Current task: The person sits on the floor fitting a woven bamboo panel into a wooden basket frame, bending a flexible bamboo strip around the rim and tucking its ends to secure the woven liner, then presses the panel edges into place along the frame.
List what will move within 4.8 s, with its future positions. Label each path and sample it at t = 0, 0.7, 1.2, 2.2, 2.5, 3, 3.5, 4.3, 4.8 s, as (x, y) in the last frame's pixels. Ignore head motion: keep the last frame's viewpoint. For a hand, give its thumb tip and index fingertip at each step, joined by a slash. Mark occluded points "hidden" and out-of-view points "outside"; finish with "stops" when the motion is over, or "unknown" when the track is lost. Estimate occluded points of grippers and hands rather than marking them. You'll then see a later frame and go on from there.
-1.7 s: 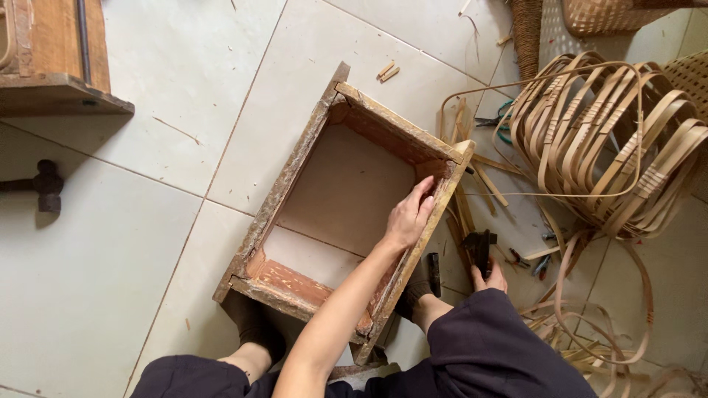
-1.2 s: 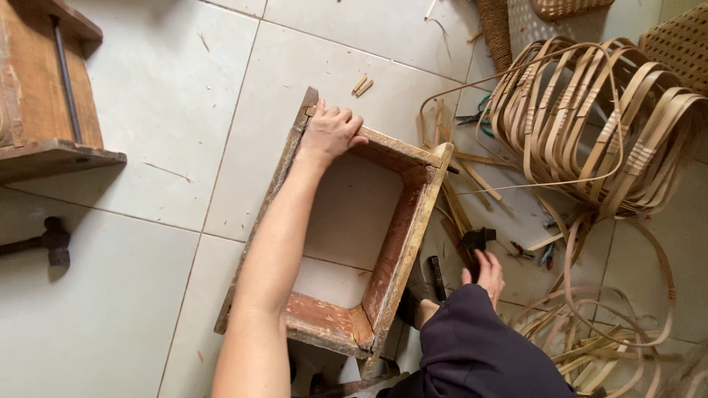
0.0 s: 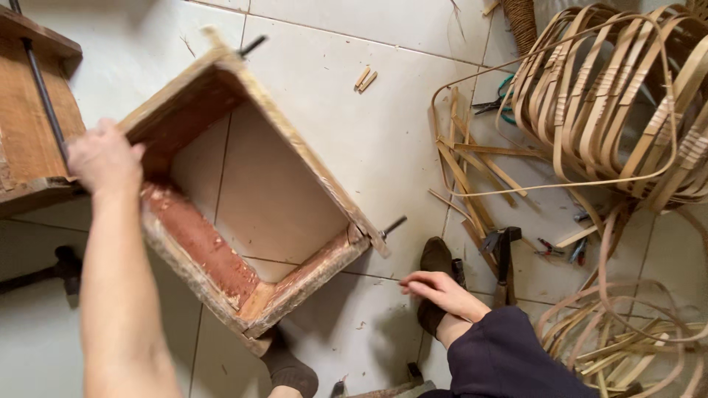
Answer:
rectangular wooden box mold: (238, 193) (274, 199) (226, 230) (237, 215) (238, 208) (255, 232) (258, 242) stops
bent bamboo rim hoop: hidden hidden hidden outside outside outside (152, 381) stops
bent bamboo rim hoop: hidden hidden hidden outside outside outside outside (303, 171) (375, 164)
left hand: (148, 145)/(104, 130) (173, 248)/(133, 243) outside outside outside outside (230, 368)/(217, 357) (255, 286)/(243, 278) (257, 346)/(234, 346)
right hand: (411, 285)/(401, 284) (387, 178)/(381, 175) (357, 247)/(335, 231) (364, 206)/(356, 193) (372, 202)/(353, 190) (376, 243)/(358, 222) (421, 200)/(401, 181) (411, 201)/(407, 184) (537, 184)/(523, 185)

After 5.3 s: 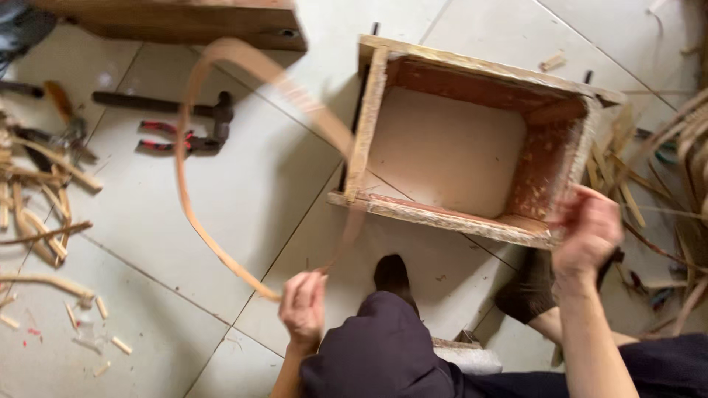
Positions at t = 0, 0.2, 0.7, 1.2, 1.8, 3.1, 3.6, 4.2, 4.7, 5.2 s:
bent bamboo rim hoop: (269, 171) (442, 109) (481, 142) (468, 151) (454, 176) (456, 173) (464, 173) (461, 175) stops
bent bamboo rim hoop: (700, 171) outside stops
left hand: (322, 278)/(319, 272) (388, 249)/(401, 237) (382, 215)/(380, 203) (364, 238)/(366, 209) (371, 264)/(369, 239) (388, 255)/(383, 229) (383, 260)/(377, 236) (371, 130)/(343, 102) (368, 104)/(356, 95) (403, 121)/(401, 101)
right hand: (603, 200)/(578, 194) (560, 201)/(553, 163) (547, 223)/(575, 199) (535, 225)/(568, 194) (539, 242)/(561, 211) (527, 250)/(537, 253) (478, 174)/(472, 150) (473, 112)/(457, 106) (467, 121)/(453, 110) (466, 122)/(456, 109)

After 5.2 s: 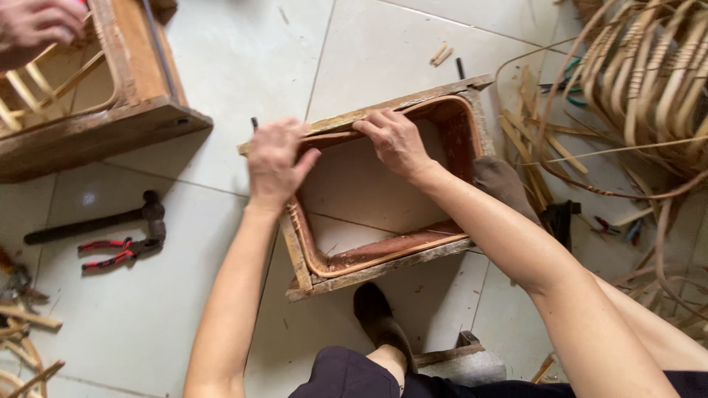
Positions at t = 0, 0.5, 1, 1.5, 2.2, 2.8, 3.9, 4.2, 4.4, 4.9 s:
rectangular wooden box mold: (378, 186) (378, 186) (378, 186) (378, 186) (378, 186) (379, 193) (374, 200) (382, 196) (383, 204) (397, 191)
bent bamboo rim hoop: (383, 186) (380, 191) (380, 187) (386, 192) (386, 192) (386, 192) (382, 206) (381, 208) (378, 202) (375, 201)
bent bamboo rim hoop: (628, 91) (628, 91) (628, 91) (628, 91) (628, 91) (628, 91) (628, 91) (628, 91) (628, 91) (668, 110)
left hand: (312, 152)/(302, 135) (362, 137)/(357, 132) (355, 125)/(349, 98) (277, 126)/(255, 108) (281, 227)/(269, 199) (333, 298)/(326, 273) (241, 240)/(233, 229) (269, 246)/(261, 233) (283, 250)/(275, 236) (240, 223)/(241, 217)
right hand: (373, 131)/(359, 123) (470, 120)/(462, 85) (465, 126)/(462, 76) (479, 157)/(476, 158) (530, 251)/(523, 231) (483, 252)/(470, 232) (515, 168)/(520, 148) (488, 185)/(487, 169) (489, 190)/(481, 175) (554, 184)/(549, 172)

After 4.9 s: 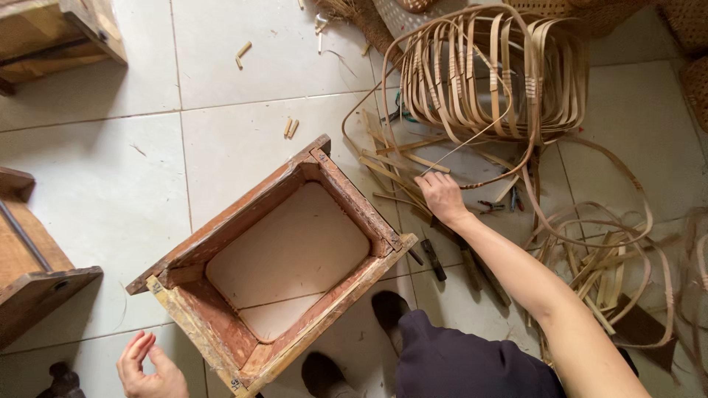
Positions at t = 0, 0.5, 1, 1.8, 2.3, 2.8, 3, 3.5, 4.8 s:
bent bamboo rim hoop: (461, 99) (315, 163) (257, 227) (251, 236) (254, 235) (266, 252) (265, 250) (275, 254) (267, 255)
left hand: (153, 346)/(151, 339) (211, 278)/(197, 257) (217, 321)/(188, 311) (286, 353)/(262, 329) (288, 351)/(262, 334) (289, 356)/(266, 338) (289, 356)/(268, 336) (291, 341)/(267, 332) (290, 340)/(266, 332)
right hand: (423, 184)/(415, 175) (416, 247)/(397, 242) (353, 283)/(332, 280) (332, 271)/(324, 267) (338, 273)/(329, 270) (385, 227)/(372, 199) (386, 225)/(376, 196) (394, 248)/(380, 221) (386, 248)/(376, 224)

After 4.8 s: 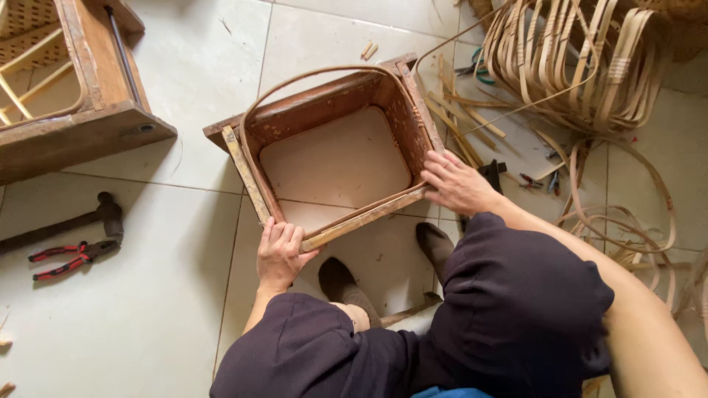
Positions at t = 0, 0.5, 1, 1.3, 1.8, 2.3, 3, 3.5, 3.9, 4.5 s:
bent bamboo rim hoop: (335, 151) (338, 154) (338, 163) (340, 159) (343, 164) (343, 169) (338, 176) (336, 175) (337, 174) (343, 175)
left hand: (317, 250)/(299, 234) (321, 249)/(301, 235) (325, 262)/(303, 247) (327, 261)/(306, 249) (259, 164)/(243, 155) (261, 168)/(239, 160) (324, 141)/(312, 135) (326, 143)/(317, 137) (327, 139)/(318, 135) (345, 136)/(310, 106)
right hand: (428, 194)/(425, 170) (434, 189)/(437, 187) (472, 169)/(459, 158) (306, 93)/(290, 82) (330, 117)/(313, 115) (335, 135)/(315, 129) (406, 117)/(405, 74) (418, 114)/(407, 83) (455, 199)/(433, 183) (351, 246)/(350, 238)

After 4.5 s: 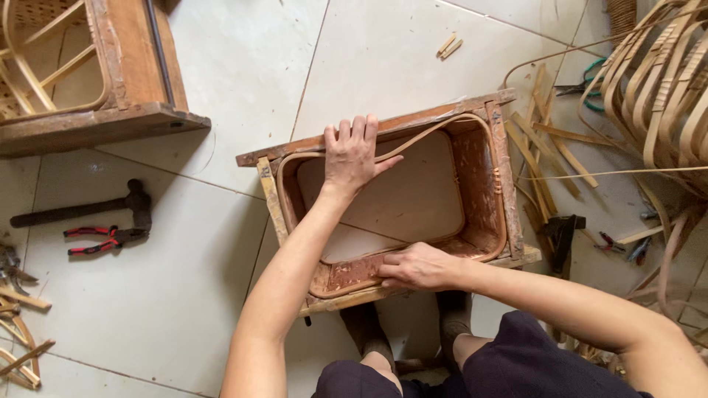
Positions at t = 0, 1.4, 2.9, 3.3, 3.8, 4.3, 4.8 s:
bent bamboo rim hoop: (391, 205) (374, 210) (389, 201) (387, 201) (380, 208) stops
left hand: (401, 156)/(367, 115) (396, 277)/(394, 264) (397, 292)/(392, 256) (395, 296)/(393, 267) (400, 303)/(400, 265) (402, 302)/(406, 269) (401, 301)/(402, 265)
right hand: (385, 287)/(385, 275) (493, 267)/(494, 251) (441, 281)/(420, 257) (441, 289)/(419, 260) (342, 156)/(357, 128) (369, 191)/(357, 153) (444, 282)/(426, 261)

